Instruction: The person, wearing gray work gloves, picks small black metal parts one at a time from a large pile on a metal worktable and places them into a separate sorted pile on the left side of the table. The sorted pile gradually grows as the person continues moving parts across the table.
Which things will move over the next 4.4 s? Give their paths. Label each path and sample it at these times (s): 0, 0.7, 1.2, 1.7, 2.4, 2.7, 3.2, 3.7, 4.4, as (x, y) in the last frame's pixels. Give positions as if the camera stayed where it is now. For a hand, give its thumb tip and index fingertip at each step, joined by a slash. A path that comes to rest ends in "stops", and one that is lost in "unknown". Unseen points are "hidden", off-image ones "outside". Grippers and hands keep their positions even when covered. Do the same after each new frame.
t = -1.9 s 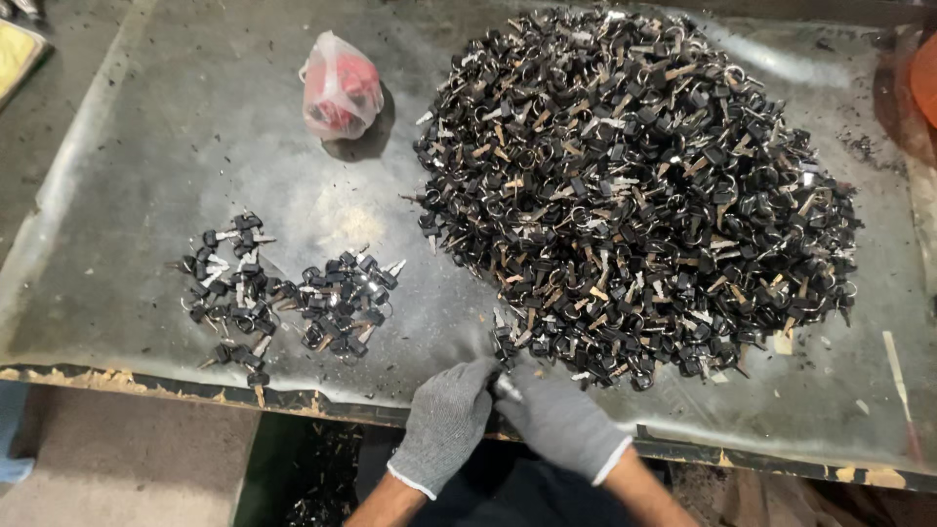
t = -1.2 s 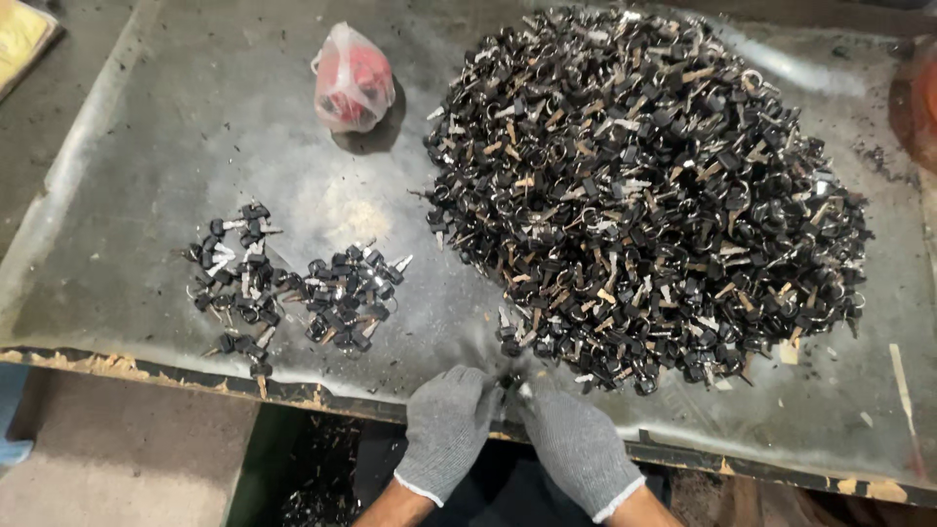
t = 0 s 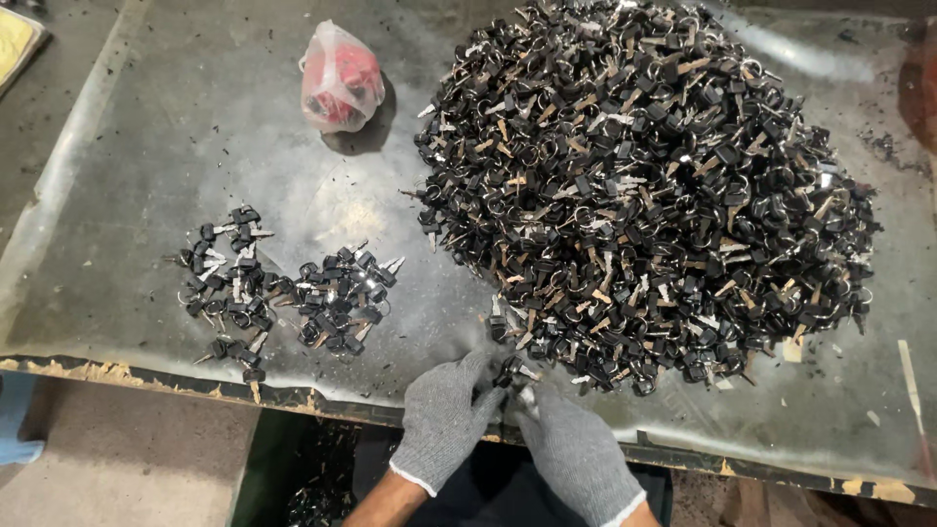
left hand: (493, 400)/(491, 358) (489, 385)/(494, 374) (491, 386)/(501, 348) (490, 391)/(493, 381) (495, 391)/(496, 375) (493, 392)/(498, 373) (492, 393)/(500, 377) (483, 390)/(494, 356) (493, 393)/(484, 388)
right hand: (517, 414)/(536, 389) (544, 401)/(536, 368) (506, 399)/(510, 345) (528, 385)/(537, 362) (516, 398)/(526, 387) (520, 405)/(529, 359) (531, 403)/(540, 380) (528, 413)/(532, 356) (532, 409)/(537, 364)

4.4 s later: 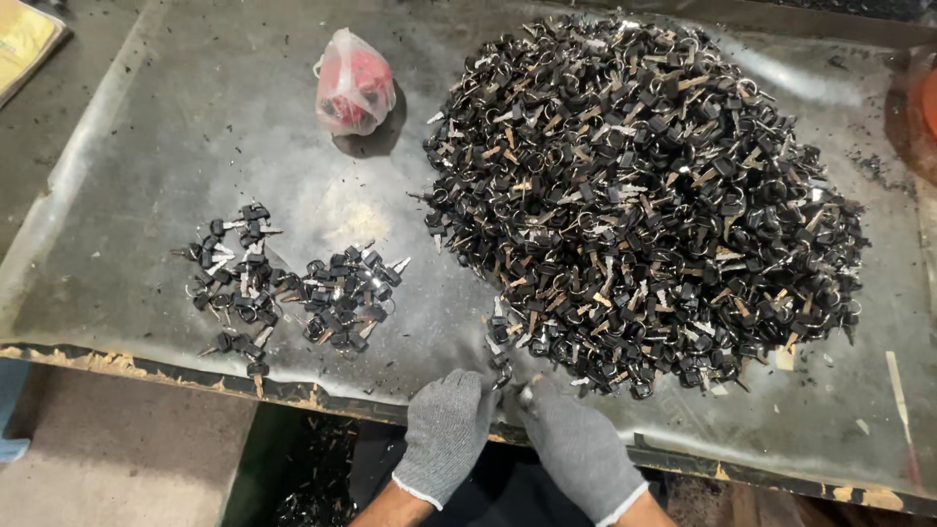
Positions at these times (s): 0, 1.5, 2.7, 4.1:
small metal cutting tool: (527, 394) (518, 388) (517, 380) (508, 389)
black-headed keys on a ring: (498, 326) (504, 341) (505, 358) (507, 372)
left hand: (492, 395)/(483, 389) (481, 365)/(492, 336) (480, 399)/(492, 365) (490, 394)/(483, 397)
right hand: (530, 412)/(535, 368) (514, 409)/(526, 367) (512, 396)/(522, 356) (509, 413)/(522, 399)

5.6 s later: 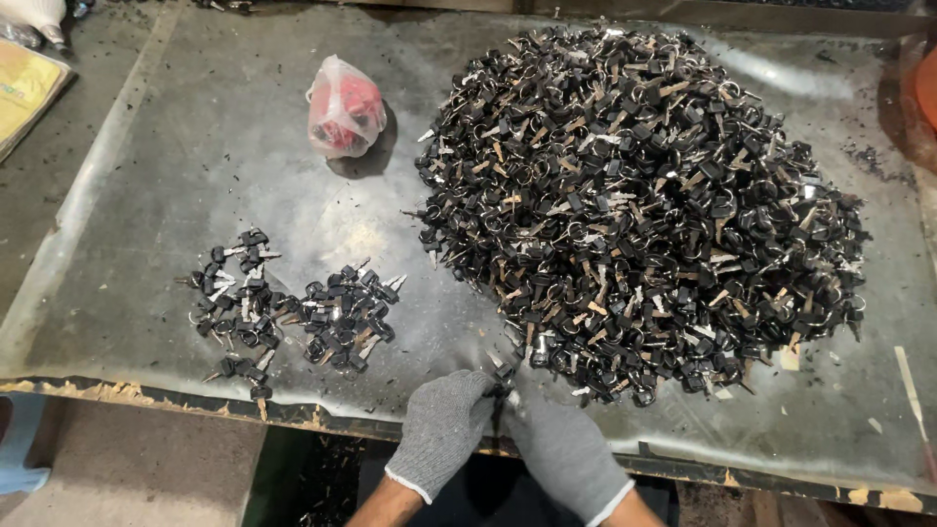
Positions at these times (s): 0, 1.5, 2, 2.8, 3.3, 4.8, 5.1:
small metal cutting tool: (512, 398) (518, 394) (515, 393) (510, 409) (517, 401) (528, 400) (530, 409)
black-headed keys on a ring: hidden (507, 384) (507, 373) (508, 375) (508, 378) (394, 331) (394, 331)
left hand: (492, 404)/(488, 391) (483, 407)/(493, 386) (486, 405)/(491, 394) (483, 407)/(489, 369) (488, 411)/(486, 395) (505, 361)/(505, 340) (496, 385)/(496, 354)
right hand: (517, 419)/(530, 366) (503, 405)/(508, 380) (513, 410)/(526, 359) (532, 425)/(532, 382) (526, 419)/(536, 376) (524, 415)/(543, 399) (527, 428)/(538, 405)

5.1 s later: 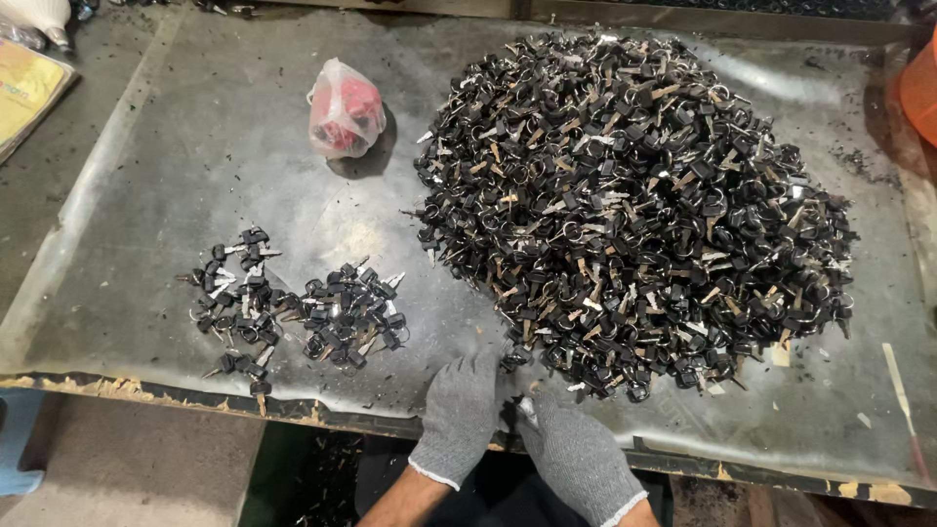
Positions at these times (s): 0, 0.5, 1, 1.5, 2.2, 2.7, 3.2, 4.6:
small metal cutting tool: (527, 407) (529, 405) (523, 392) (521, 395) (524, 379) (508, 399) (516, 409) (507, 382)
black-headed keys on a ring: (512, 360) (514, 376) (514, 370) (514, 376) (505, 369) (506, 379) (512, 377) hidden
left hand: (493, 383)/(493, 352) (504, 395)/(488, 367) (494, 400)/(493, 382) (500, 399)/(497, 391) (485, 399)/(482, 372) (495, 406)/(491, 400) (517, 386)/(516, 370) (480, 398)/(492, 375)
right hand: (524, 425)/(535, 403) (521, 421)/(528, 406) (525, 415)/(531, 390) (536, 410)/(537, 362) (518, 399)/(520, 380) (514, 413)/(524, 403) (536, 449)/(531, 434) (522, 397)/(527, 393)

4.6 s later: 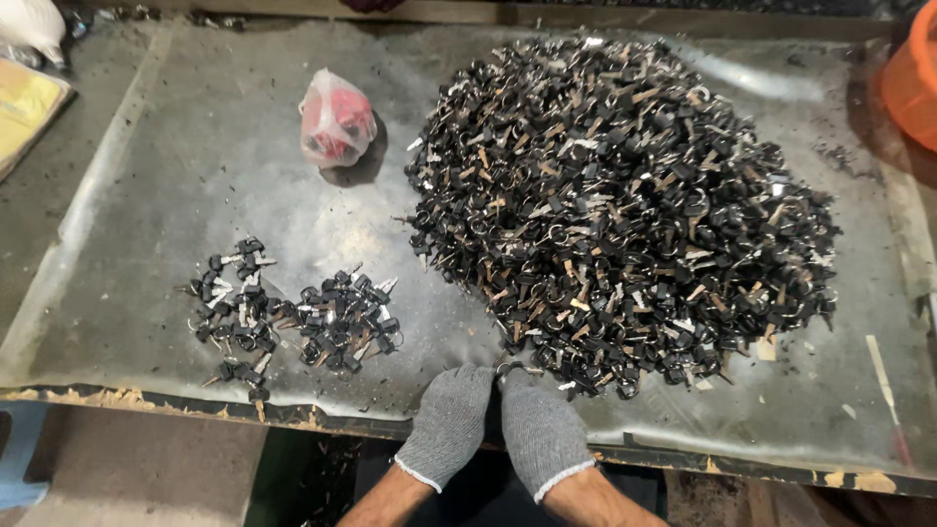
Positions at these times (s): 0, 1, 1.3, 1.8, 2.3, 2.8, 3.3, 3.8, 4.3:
small metal cutting tool: (502, 382) (518, 397) (509, 399) (523, 390) (512, 390) (501, 399) (518, 399) (502, 404) (510, 389)
right hand: (518, 397)/(522, 393) (523, 421)/(533, 396) (521, 413)/(534, 408) (519, 405)/(525, 374) (528, 401)/(541, 361) (513, 416)/(520, 404) (526, 415)/(529, 390) (520, 422)/(531, 400) (522, 411)/(534, 383)

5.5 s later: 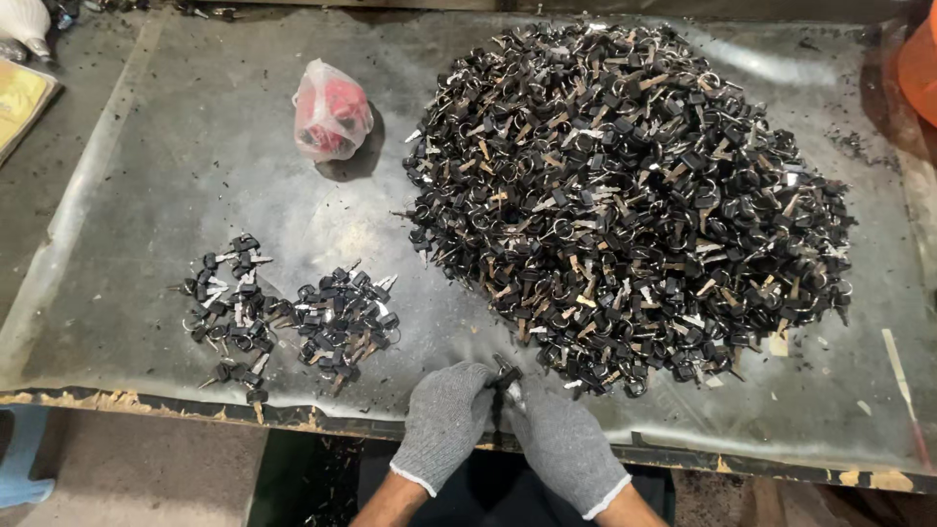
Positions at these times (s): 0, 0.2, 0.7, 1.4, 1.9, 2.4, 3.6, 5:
left hand: (488, 393)/(490, 383) (489, 396)/(494, 382) (491, 399)/(495, 389) (491, 400)/(497, 382) (485, 400)/(497, 365) (489, 408)/(482, 402) (476, 390)/(462, 378) (484, 403)/(466, 343)
right hand: (513, 410)/(534, 355) (517, 406)/(536, 382) (527, 410)/(536, 383) (526, 409)/(549, 363) (508, 413)/(517, 398) (529, 420)/(529, 396) (524, 409)/(520, 346) (514, 416)/(513, 353)

